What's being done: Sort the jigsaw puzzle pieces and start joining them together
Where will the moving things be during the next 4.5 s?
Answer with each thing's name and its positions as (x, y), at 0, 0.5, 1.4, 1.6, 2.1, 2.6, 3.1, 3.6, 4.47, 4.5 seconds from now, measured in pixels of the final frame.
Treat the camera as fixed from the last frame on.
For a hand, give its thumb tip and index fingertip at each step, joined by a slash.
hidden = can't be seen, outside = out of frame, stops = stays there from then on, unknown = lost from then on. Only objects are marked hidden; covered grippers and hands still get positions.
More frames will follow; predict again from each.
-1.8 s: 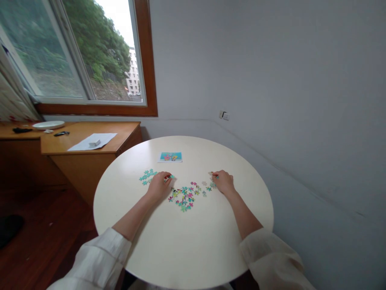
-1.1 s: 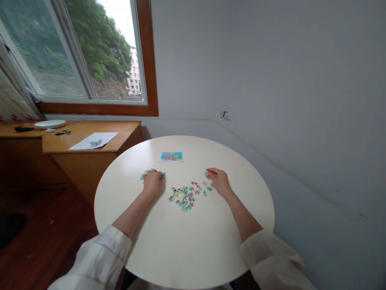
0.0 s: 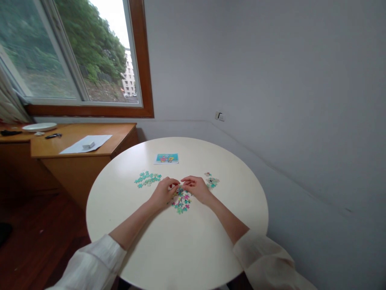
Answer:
turquoise puzzle piece: hidden hidden hidden hidden (179, 188) (165, 180) (159, 180) stops
left hand: (177, 186)/(180, 186) (162, 179)/(163, 180) (161, 178)/(163, 179) (167, 178)/(169, 180) (180, 190)/(182, 186) (164, 181)/(164, 180) (159, 181)/(159, 181) (157, 180)/(159, 177) stops
right hand: (181, 185)/(181, 182) (205, 177)/(204, 176) (204, 173)/(201, 176) (198, 175)/(193, 175) (183, 187)/(180, 181) (202, 174)/(198, 173) (206, 176)/(204, 176) (206, 176)/(207, 177) (204, 177)/(203, 176) (204, 177)/(203, 176)

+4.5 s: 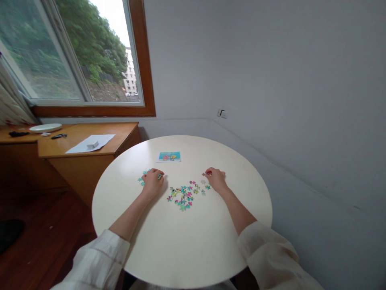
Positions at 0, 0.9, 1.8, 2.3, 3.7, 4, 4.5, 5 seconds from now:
left hand: (161, 176)/(164, 175) (179, 182)/(180, 184) (174, 181)/(173, 187) (175, 183)/(170, 187) (181, 186)/(182, 182) (180, 185)/(181, 183) (171, 180)/(174, 180) (172, 181)/(174, 179)
right hand: (206, 174)/(205, 174) (182, 181)/(179, 182) (209, 178)/(210, 177) (209, 179)/(211, 177) (182, 183)/(185, 180) (182, 182)/(185, 180) (192, 171)/(194, 173) (203, 170)/(202, 170)

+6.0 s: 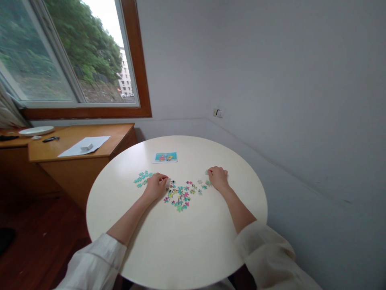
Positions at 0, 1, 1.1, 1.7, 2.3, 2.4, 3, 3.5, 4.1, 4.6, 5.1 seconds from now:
right hand: (210, 171)/(207, 174) (197, 173)/(196, 176) (193, 174)/(193, 178) (194, 177)/(193, 180) (195, 175)/(195, 179) (196, 173)/(196, 177) (196, 173)/(190, 171) (191, 175)/(191, 172) (184, 181)/(182, 183) (193, 173)/(191, 175) (212, 175)/(212, 175)

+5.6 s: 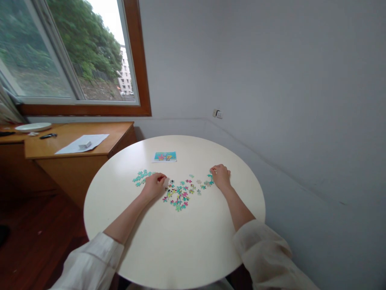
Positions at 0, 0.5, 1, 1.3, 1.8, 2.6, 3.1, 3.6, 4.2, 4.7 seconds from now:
right hand: (212, 169)/(210, 171) (206, 168)/(202, 166) (195, 174)/(192, 174) (190, 176)/(187, 176) (190, 177)/(188, 179) (202, 172)/(198, 173) (200, 183)/(199, 180) (199, 177)/(199, 180) (200, 175)/(201, 177) (206, 183)/(206, 181)

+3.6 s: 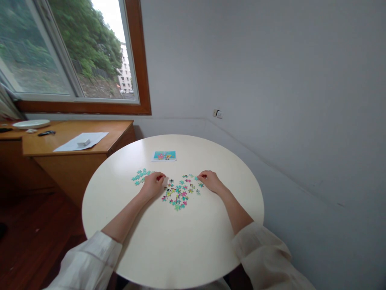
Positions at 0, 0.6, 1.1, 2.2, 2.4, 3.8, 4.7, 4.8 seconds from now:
left hand: (163, 177)/(166, 179) (163, 177)/(166, 179) (163, 177)/(165, 178) (176, 184)/(175, 179) (175, 185)/(176, 180) (155, 177)/(159, 176) stops
right hand: (198, 177)/(198, 180) (199, 174)/(200, 177) (205, 183)/(205, 181) (180, 181)/(176, 180) (177, 184)/(172, 181) (207, 185)/(206, 182) (203, 179)/(202, 179) (203, 179)/(202, 180)

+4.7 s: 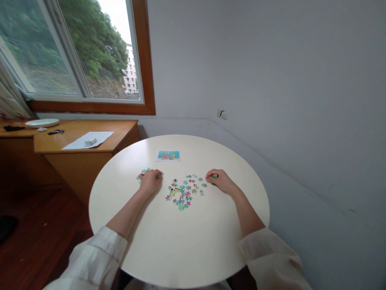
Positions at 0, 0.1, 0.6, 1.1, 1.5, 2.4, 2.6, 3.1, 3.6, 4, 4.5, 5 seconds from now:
left hand: (160, 177)/(161, 176) (160, 177)/(161, 176) (160, 177)/(161, 174) (159, 176)/(161, 173) (158, 175)/(160, 173) (156, 175)/(159, 173) (156, 175)/(159, 173) (156, 175)/(159, 173) (155, 171)/(158, 171) (153, 168)/(156, 167) (155, 169)/(159, 168) (178, 181)/(180, 176)
right hand: (207, 180)/(206, 180) (207, 180)/(206, 180) (208, 178)/(204, 177) (207, 178)/(206, 176) (207, 178)/(206, 179) (210, 177)/(208, 177) (219, 172)/(216, 172) (214, 176)/(213, 176) (212, 177)/(212, 177) (212, 177)/(211, 176) (208, 173)/(208, 172) (187, 181)/(187, 177)

